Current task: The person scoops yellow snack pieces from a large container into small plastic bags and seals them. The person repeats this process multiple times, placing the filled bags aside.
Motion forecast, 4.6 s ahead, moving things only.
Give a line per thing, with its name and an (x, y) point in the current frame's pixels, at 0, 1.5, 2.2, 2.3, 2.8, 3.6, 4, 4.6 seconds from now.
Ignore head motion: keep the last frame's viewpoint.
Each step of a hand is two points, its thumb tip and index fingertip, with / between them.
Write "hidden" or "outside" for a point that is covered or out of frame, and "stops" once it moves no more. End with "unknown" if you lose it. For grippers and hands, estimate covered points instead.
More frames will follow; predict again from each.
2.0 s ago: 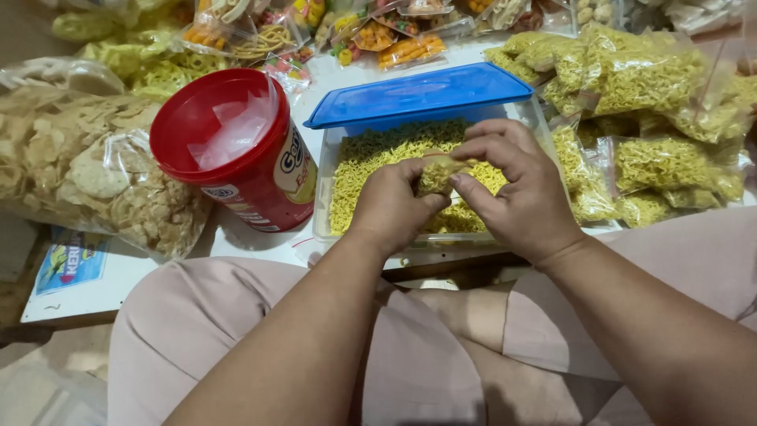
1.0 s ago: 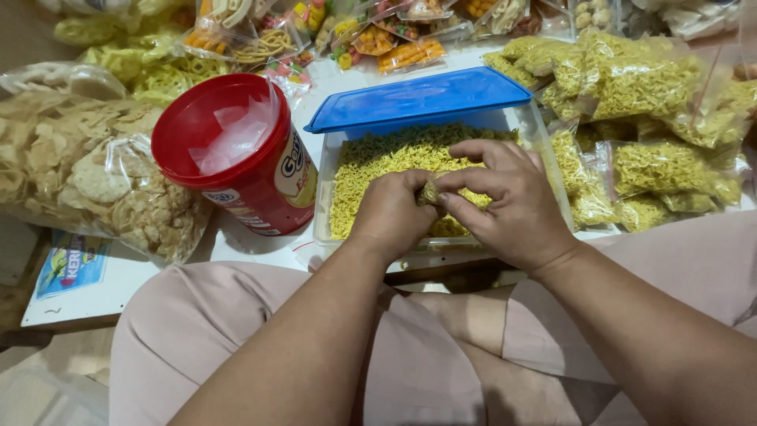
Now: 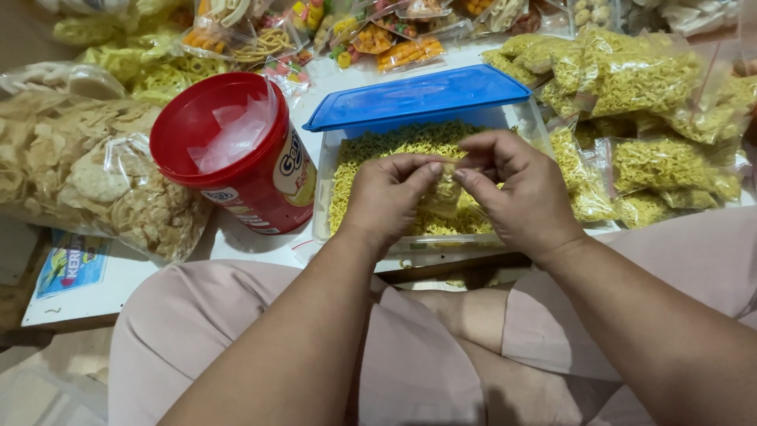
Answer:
small zip bag of yellow snacks: (441, 189) (444, 198) (428, 175) (428, 176) (546, 110) (703, 106) stops
left hand: (442, 170)/(448, 159) (444, 179)/(449, 175) (400, 147)/(406, 159) (412, 136)/(409, 156) (406, 146)/(397, 149) (346, 133)/(351, 132) (265, 110)/(236, 120) (166, 107)/(196, 116)
right hand: (461, 170)/(459, 140) (456, 171)/(451, 177) (442, 184)/(444, 190) (440, 183)/(442, 189) (554, 119)/(568, 105) (555, 122)/(580, 120) (550, 134)/(558, 130) (547, 133)/(554, 129)

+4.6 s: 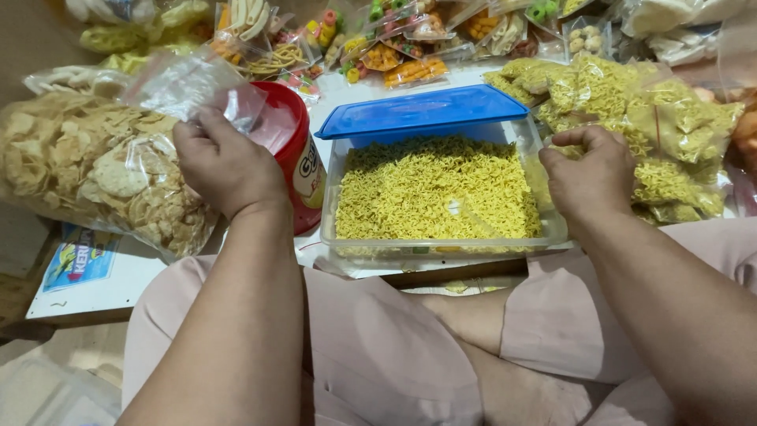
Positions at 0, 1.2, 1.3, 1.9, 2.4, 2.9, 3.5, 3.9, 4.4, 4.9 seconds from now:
small zip bag of yellow snacks: (195, 92) (390, 115) (449, 166) (423, 178) (425, 172) (405, 170) (394, 190) (396, 188) (424, 188) (364, 176)
clear plastic spoon: (475, 218) (475, 218) (475, 218) (475, 218) (465, 215) (483, 205) (462, 209) (456, 199) (443, 193) (484, 190)
left hand: (197, 112)/(222, 121) (385, 139)/(391, 141) (441, 188)/(444, 183) (428, 174)/(427, 172) (422, 175)/(427, 184) (410, 174)/(394, 178) (379, 193)/(384, 176) (384, 196)/(385, 172) (433, 206)/(421, 165) (377, 127)/(354, 118)
right hand: (546, 149)/(553, 146) (503, 150)/(506, 146) (475, 176)/(466, 159) (456, 224)/(456, 205) (473, 222)/(476, 210) (496, 202)/(488, 194) (483, 211)/(470, 207) (485, 201)/(468, 191) (465, 193)/(447, 193) (512, 192)/(501, 184)

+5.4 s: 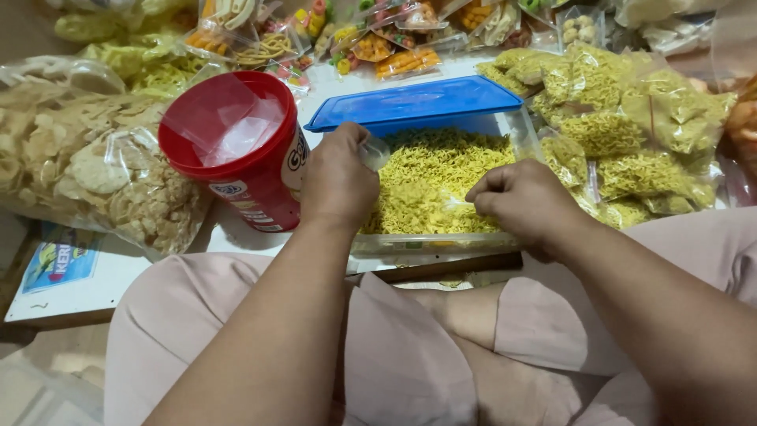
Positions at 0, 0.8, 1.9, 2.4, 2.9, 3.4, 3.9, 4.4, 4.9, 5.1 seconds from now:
small zip bag of yellow snacks: (373, 156) (407, 183) (354, 146) (373, 163) (390, 176) (408, 178) (374, 175) (365, 174) (376, 165) (387, 169)
clear plastic spoon: (452, 202) (440, 185) (453, 202) (437, 203) (440, 187) (423, 176) (466, 146) (461, 198) (447, 191) (445, 177)
left hand: (362, 160)/(364, 136) (406, 200)/(403, 161) (362, 153)/(354, 132) (359, 172)/(360, 145) (376, 186)/(383, 159) (409, 191)/(400, 154) (385, 152)/(366, 131) (380, 145)/(353, 121) (376, 178)/(367, 144) (383, 182)/(380, 148)
right hand: (476, 205)/(468, 203) (474, 183)/(454, 179) (473, 204)/(466, 200) (465, 206)/(459, 201) (469, 188)/(458, 179) (453, 177)/(435, 178) (508, 163)/(498, 150) (479, 206)/(474, 202) (480, 192)/(472, 187) (480, 182)/(473, 176)

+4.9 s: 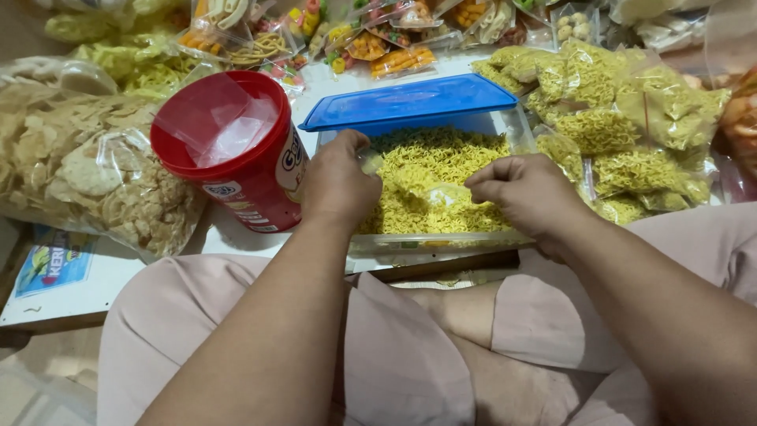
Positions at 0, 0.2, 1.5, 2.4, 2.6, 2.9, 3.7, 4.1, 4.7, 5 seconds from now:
small zip bag of yellow snacks: (371, 164) (383, 168) (361, 160) (433, 211) (448, 186) (446, 185) (446, 195) stops
clear plastic spoon: (442, 189) (440, 175) (461, 153) hidden hidden hidden hidden hidden hidden hidden
left hand: (371, 177)/(362, 143) (378, 181)/(375, 147) (380, 156)/(368, 123) (433, 172)/(437, 138) (427, 154)/(423, 150) (450, 163)/(448, 154) (445, 169)/(438, 167) (445, 168)/(444, 163) (443, 173)/(445, 169) (446, 166)/(443, 165)
right hand: (475, 190)/(468, 185) (476, 180)/(468, 174) (496, 165)/(486, 162) (449, 181)/(450, 183) (469, 156)/(470, 161) (457, 164)/(453, 160) (465, 154)/(459, 155) (457, 164)/(456, 165) (450, 172)/(450, 172) (458, 164)/(451, 165)

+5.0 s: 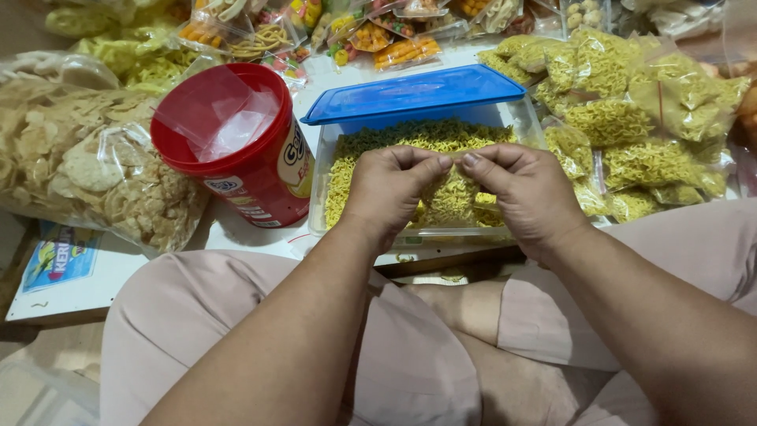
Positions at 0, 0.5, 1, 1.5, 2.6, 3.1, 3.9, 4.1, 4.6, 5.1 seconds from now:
small zip bag of yellow snacks: (451, 192) (427, 161) (440, 171) (446, 185) (450, 155) (446, 176) (668, 68) stops
small empty clear zip bag: (206, 104) (206, 104) (206, 104) (206, 104) (206, 104) (206, 104) (206, 104) (206, 104) (191, 87) (211, 88)
left hand: (452, 160)/(449, 159) (396, 129)/(400, 139) (456, 177)/(426, 187) (449, 168)/(425, 180) (460, 169)/(439, 185) (446, 137)/(428, 170) (412, 147)/(405, 146) (358, 114)/(367, 128) (259, 98)/(246, 104) (241, 74)/(234, 87)
right hand: (464, 158)/(457, 159) (450, 165)/(455, 147) (451, 157)/(457, 173) (458, 165)/(466, 179) (451, 169)/(471, 164) (453, 171)/(470, 187) (551, 124)/(542, 126) (516, 142)/(511, 139) (485, 176)/(479, 172) (477, 179)/(470, 176)

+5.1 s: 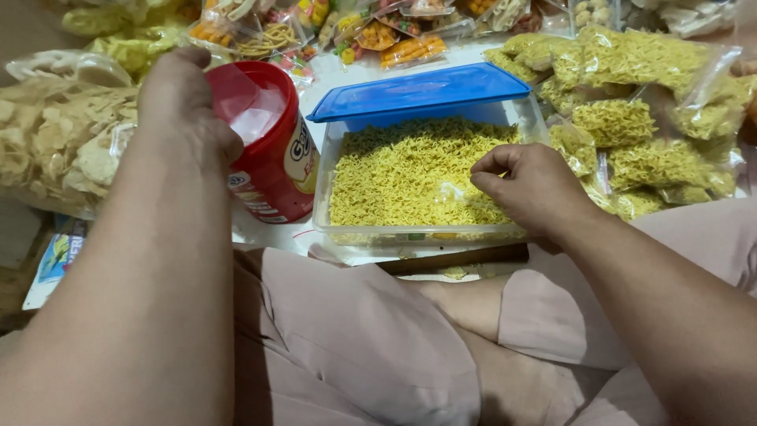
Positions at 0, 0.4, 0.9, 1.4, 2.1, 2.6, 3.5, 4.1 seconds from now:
small empty clear zip bag: (216, 85) (197, 36) (453, 153) (430, 156) (438, 172) (432, 176) (426, 188) (398, 187)
left hand: (246, 72)/(239, 85) (218, 42)/(222, 37) (451, 170)/(433, 124) (427, 160)/(425, 163) (430, 176)/(421, 178) (428, 187)/(409, 188) (453, 221)/(433, 181) (405, 205)/(392, 177)
right hand: (479, 176)/(472, 173) (475, 176)/(469, 177) (461, 169)/(450, 160) (449, 175)/(443, 154) (455, 163)/(454, 166) (451, 175)/(444, 178) (445, 202)/(443, 215) (487, 212)/(482, 206)

